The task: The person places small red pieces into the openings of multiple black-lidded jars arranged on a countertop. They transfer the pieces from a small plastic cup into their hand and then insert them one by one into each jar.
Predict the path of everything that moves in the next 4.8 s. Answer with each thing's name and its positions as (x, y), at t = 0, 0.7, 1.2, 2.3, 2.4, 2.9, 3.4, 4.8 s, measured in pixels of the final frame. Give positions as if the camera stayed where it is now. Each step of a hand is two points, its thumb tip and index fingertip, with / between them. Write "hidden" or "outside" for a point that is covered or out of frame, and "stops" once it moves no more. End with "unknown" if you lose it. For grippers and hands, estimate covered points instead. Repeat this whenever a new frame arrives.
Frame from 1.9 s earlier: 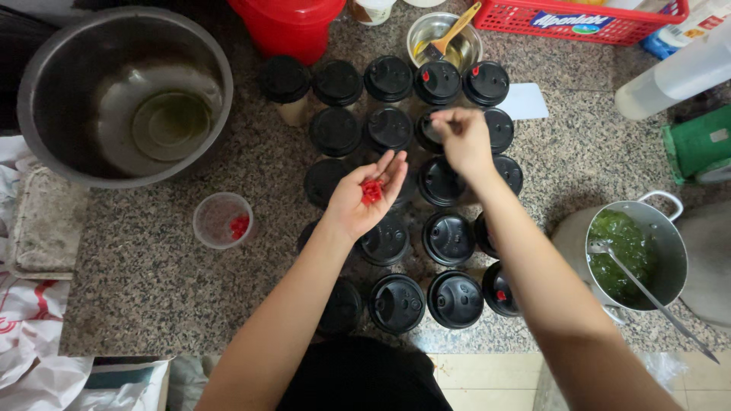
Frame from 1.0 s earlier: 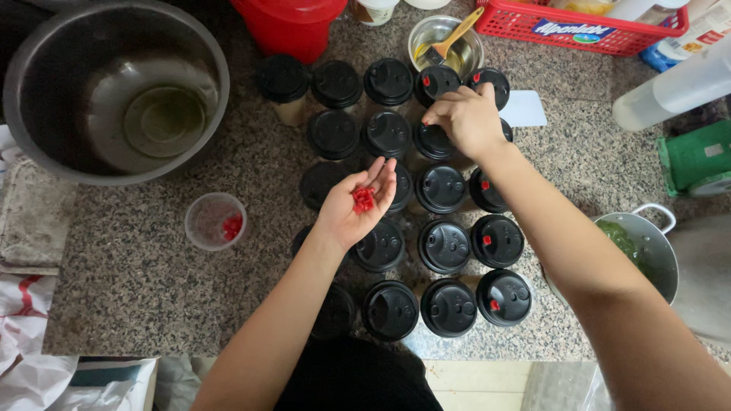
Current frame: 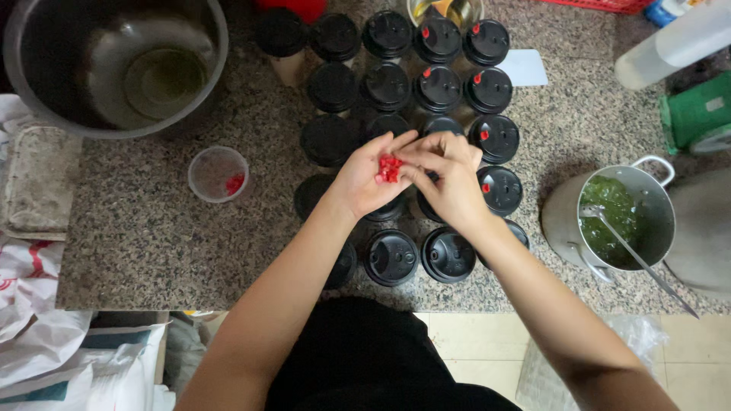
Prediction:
small handful of red stoppers: (388, 169) (362, 183) (357, 182) (372, 198) (377, 204) (377, 226) (358, 209) (381, 254)
red lid stopper: hidden hidden hidden hidden hidden (398, 221) (440, 197) (436, 197)
left hand: (390, 134)/(417, 132) (368, 157)/(376, 150) (363, 156)/(372, 149) (380, 177)/(408, 174) (386, 183)/(411, 183) (394, 204)/(418, 200) (368, 190)/(382, 184) (397, 240)/(413, 244)
right hand: (402, 175)/(400, 154) (432, 138)/(432, 134) (436, 134)/(438, 134) (424, 185)/(430, 177) (404, 206)/(408, 193) (400, 230)/(407, 222) (441, 194)/(452, 197) (397, 258)/(404, 243)

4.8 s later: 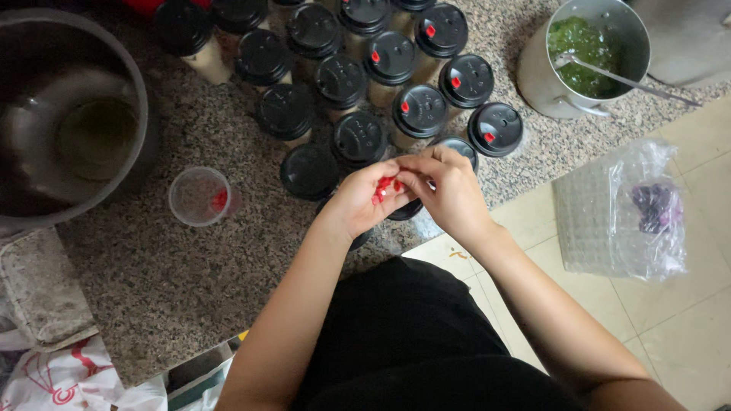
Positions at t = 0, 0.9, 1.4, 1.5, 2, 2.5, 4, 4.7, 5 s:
small handful of red stoppers: (386, 187) (371, 190) (371, 193) (371, 193) (365, 207) (347, 205) (303, 223) (300, 248) (265, 230)
red lid stopper: (399, 183) (441, 170) stops
red lid stopper: hidden hidden hidden hidden (376, 197) (415, 184) (379, 195) stops
red lid stopper: hidden hidden hidden hidden hidden hidden hidden (326, 243) (364, 210)
left hand: (393, 167)/(410, 163) (379, 161)/(404, 155) (373, 163)/(404, 155) (370, 165)/(401, 158) (368, 184)/(388, 159) (357, 184)/(369, 162) (308, 194)/(338, 182) (313, 227)/(342, 203) (275, 209)/(305, 180)
right hand: (402, 178)/(400, 161) (444, 168)/(449, 173) (439, 180)/(466, 160) (434, 175)/(451, 158) (377, 208)/(386, 195) (420, 185)/(420, 178) (384, 202)/(398, 181) (332, 244)/(335, 237) (372, 213)/(376, 213)

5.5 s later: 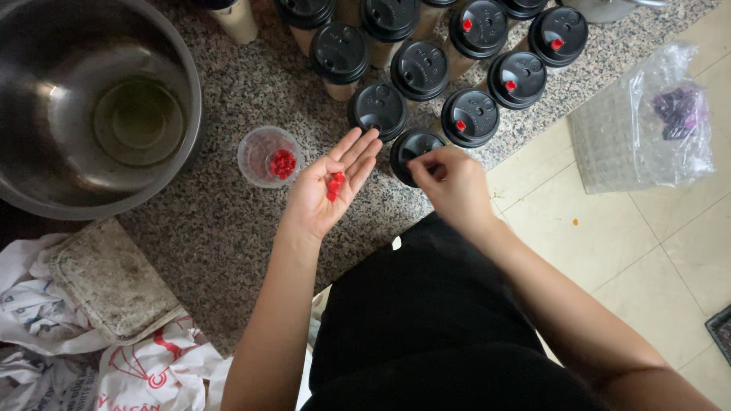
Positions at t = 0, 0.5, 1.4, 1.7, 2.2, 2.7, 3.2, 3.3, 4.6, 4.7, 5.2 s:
red lid stopper: (411, 166) (406, 167) (395, 170) stops
red lid stopper: hidden hidden (387, 135) (377, 125) (376, 130) (377, 126) (378, 127) (375, 128) (370, 143) stops
left hand: (341, 163)/(360, 130) (338, 162)/(358, 129) (325, 149)/(341, 133) (315, 157)/(320, 147) (323, 160)/(330, 153) (385, 230)/(384, 212) (385, 216)/(376, 213) (378, 195)/(373, 196) (317, 112)/(322, 105) (316, 108)/(325, 107) (317, 105)/(325, 92)
right hand: (412, 166)/(419, 164) (403, 168)/(412, 170) (384, 140)/(393, 132) (377, 130)/(379, 126) (379, 132)/(379, 127) (379, 129)/(385, 125) (379, 130)/(384, 126) (379, 134)/(379, 123) (405, 86)/(412, 90) (404, 93)/(412, 96) (363, 91)/(364, 82)

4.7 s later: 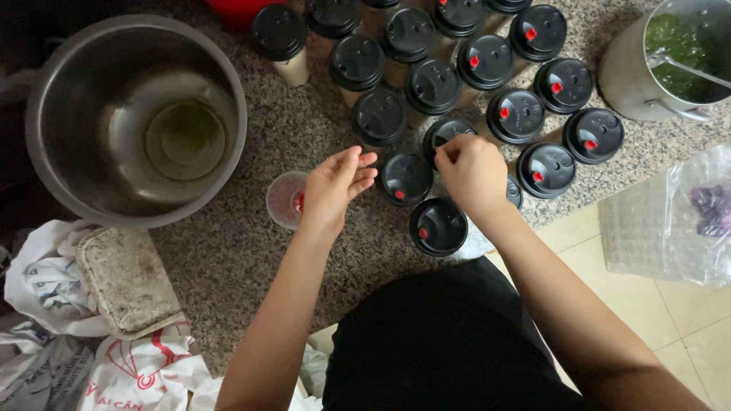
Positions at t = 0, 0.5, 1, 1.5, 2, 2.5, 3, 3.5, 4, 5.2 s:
small clear plastic cup: (290, 200) (290, 200) (290, 200) (294, 196) (313, 180) (303, 159) (282, 170) (285, 165) (285, 172) (285, 172)
larger bunch of red stoppers: (299, 202) (299, 202) (298, 203) (296, 203) (276, 167) (271, 157) (344, 175) (360, 151) (367, 136) (346, 157)
red lid stopper: hidden (399, 144) (361, 121) (365, 127) (358, 125) stops
left hand: (354, 152)/(362, 151) (355, 151)/(364, 138) (310, 171)/(286, 136) (320, 225)/(260, 167) (345, 207)/(289, 152) (343, 195)/(374, 169) (328, 193)/(308, 144) (323, 177)/(238, 161) (313, 183)/(244, 162) (335, 129)/(362, 101)
right hand: (439, 152)/(447, 156) (402, 150)/(404, 141) (367, 118)/(370, 118) (367, 128)/(374, 130) (313, 186)/(299, 168) (345, 144)/(332, 139) (358, 143)/(338, 140) (371, 125)/(364, 116) (383, 104)/(355, 96) (426, 105)/(420, 94)

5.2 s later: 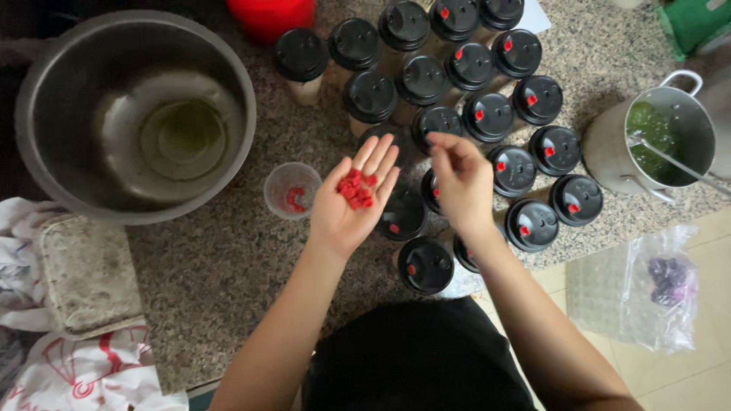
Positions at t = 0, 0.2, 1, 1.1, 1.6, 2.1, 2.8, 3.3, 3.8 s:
larger bunch of red stoppers: (356, 188) (350, 190) (328, 196) (326, 193) (332, 180) (314, 181) (311, 184) (315, 171) (329, 182)
red lid stopper: (431, 137) (429, 134) (426, 125) (420, 127) (422, 132) stops
red lid stopper: hidden hidden hidden hidden (338, 172) (372, 104) (361, 103) (351, 100) (351, 100)
left hand: (347, 158)/(376, 135) (342, 161)/(369, 139) (317, 168)/(340, 144) (315, 165)/(339, 142) (319, 152)/(345, 130) (301, 153)/(328, 132) (299, 154)/(326, 133) (301, 141)/(330, 119) (323, 147)/(352, 127)
right hand: (436, 150)/(432, 139) (452, 138)/(453, 117) (433, 131)/(431, 131) (430, 129)/(427, 126) (346, 178)/(349, 169) (380, 108)/(377, 99) (370, 108)/(369, 106) (337, 166)/(331, 150) (334, 179)/(328, 165)

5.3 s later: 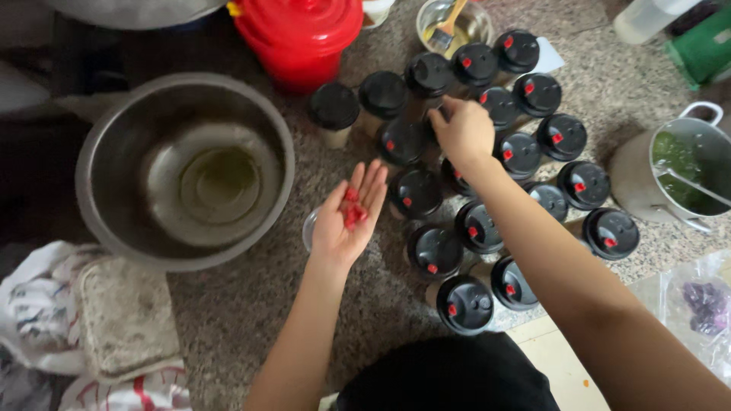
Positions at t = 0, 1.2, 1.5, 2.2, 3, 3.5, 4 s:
larger bunch of red stoppers: (352, 209) (344, 207) (347, 207) (347, 209) (350, 185) (337, 194) (338, 196)
red lid stopper: hidden (434, 85) (422, 76) (415, 79) (419, 72) (419, 72) hidden
red lid stopper: hidden hidden hidden hidden (352, 160) (384, 95) (397, 109)
left hand: (342, 182)/(360, 163) (333, 183)/(347, 160) (335, 183)/(347, 160) (336, 186)/(350, 164) (336, 159)/(356, 139) (324, 171)/(337, 149) (323, 175)/(337, 155)
right hand: (432, 115)/(443, 105) (433, 82)/(435, 87) (424, 73)/(429, 83) (416, 74)/(435, 76) (360, 167)/(360, 160) (382, 88)/(392, 88) (381, 95)/(398, 100)

